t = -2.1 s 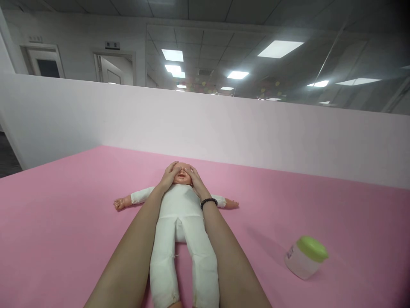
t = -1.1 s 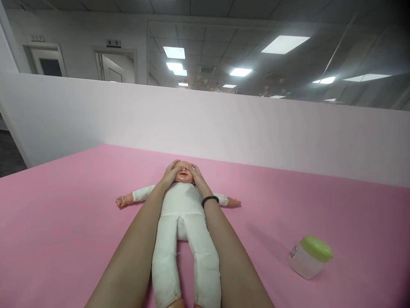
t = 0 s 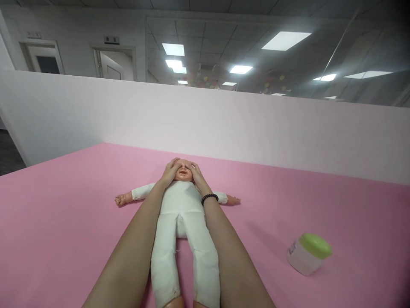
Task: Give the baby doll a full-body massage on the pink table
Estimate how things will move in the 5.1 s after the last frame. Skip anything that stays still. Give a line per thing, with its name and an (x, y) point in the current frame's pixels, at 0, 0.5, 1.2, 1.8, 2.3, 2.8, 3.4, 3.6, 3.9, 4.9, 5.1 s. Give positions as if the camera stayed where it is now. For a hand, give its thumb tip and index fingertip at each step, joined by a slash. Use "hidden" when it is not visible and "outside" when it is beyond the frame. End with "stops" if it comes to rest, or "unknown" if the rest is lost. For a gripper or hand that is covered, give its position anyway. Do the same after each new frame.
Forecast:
left hand: (181, 164)/(181, 160) (183, 169)/(179, 157) (183, 179)/(176, 158) stops

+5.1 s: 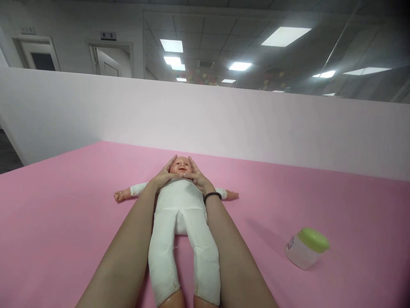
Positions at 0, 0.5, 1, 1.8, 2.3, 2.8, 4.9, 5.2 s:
baby doll with white cloth body: (181, 205) (181, 206) (180, 206) (177, 214) (177, 214) (177, 214) (177, 214) (182, 216)
small bottle with green cap: (307, 248) (307, 248) (307, 248) (307, 248) (282, 244) (233, 224) (268, 225) (268, 225)
left hand: (182, 175)/(176, 156) (179, 174)/(176, 156) (181, 165)/(177, 156) (166, 187)/(166, 180) (171, 174)/(171, 165) (197, 185)/(220, 197) (203, 184)/(205, 168) (184, 183)/(184, 191)

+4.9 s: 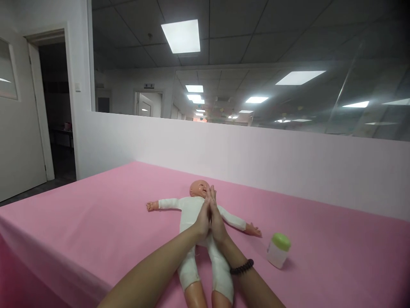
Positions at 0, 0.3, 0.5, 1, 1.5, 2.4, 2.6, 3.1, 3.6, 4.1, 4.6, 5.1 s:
baby doll with white cloth body: (195, 219) (202, 225) stops
left hand: (219, 202)/(221, 191) (205, 200)/(204, 207) (203, 207)/(202, 212) (199, 210)/(197, 202) (203, 216)/(208, 212) (200, 214)/(205, 207) (199, 211)/(195, 200) (202, 213)/(201, 216) (196, 209)/(190, 200) (200, 210)/(201, 212) (195, 208)/(189, 202) (200, 212)/(203, 210)
right hand: (208, 200)/(207, 184) (212, 200)/(204, 201) (202, 208)/(196, 202) (201, 211)/(208, 202) (202, 214)/(198, 205) (203, 214)/(200, 204) (204, 213)/(207, 204) (205, 214)/(199, 209) (206, 211)/(212, 204) (202, 215)/(196, 207) (206, 211)/(211, 204) (202, 213)/(197, 206)

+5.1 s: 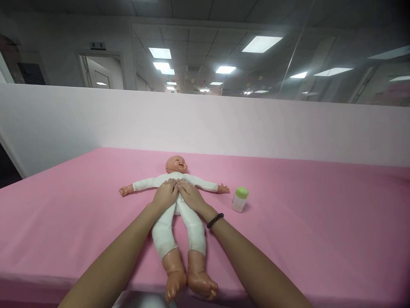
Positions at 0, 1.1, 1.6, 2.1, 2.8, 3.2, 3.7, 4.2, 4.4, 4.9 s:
left hand: (176, 186)/(180, 184) (178, 188)/(179, 178) (171, 183)/(163, 178) (176, 186)/(182, 180) (159, 184)/(155, 178) (142, 186)/(137, 182) (143, 180)/(118, 175) (139, 173)/(138, 170) (145, 170)/(140, 165) (169, 185)/(175, 181)
right hand: (178, 187)/(173, 181) (179, 186)/(176, 177) (186, 185)/(188, 177) (179, 187)/(175, 178) (206, 182)/(210, 179) (213, 180)/(221, 181) (211, 181)/(224, 178) (218, 175)/(217, 174) (212, 169)/(214, 165) (183, 189)/(180, 182)

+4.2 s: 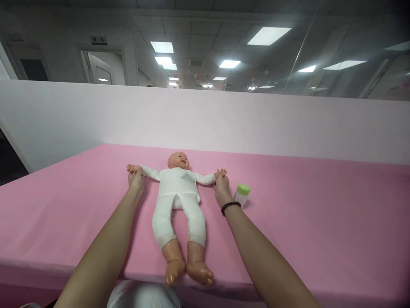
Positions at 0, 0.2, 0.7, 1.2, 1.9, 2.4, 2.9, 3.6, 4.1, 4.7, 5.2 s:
left hand: (141, 169)/(139, 166) (146, 165)/(141, 160) (170, 181)/(176, 177) (139, 177)/(133, 174) (168, 181)/(175, 177) (146, 166)/(142, 165) (141, 169)/(136, 170) (166, 175)/(169, 168) (139, 173)/(134, 173) (170, 182)/(179, 179) (145, 169)/(140, 169)
right hand: (219, 172)/(218, 170) (213, 165)/(215, 162) (184, 184)/(181, 178) (225, 175)/(223, 176) (189, 184)/(181, 178) (213, 166)/(215, 161) (220, 166)/(221, 165) (193, 173)/(193, 167) (226, 173)/(224, 174) (189, 186)/(185, 179) (222, 170)/(223, 170)

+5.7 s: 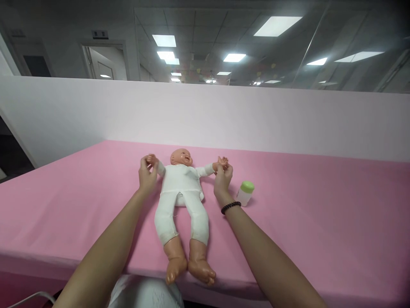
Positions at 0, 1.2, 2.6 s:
left hand: (157, 165)/(154, 161) (144, 164)/(139, 164) (147, 164)/(142, 164)

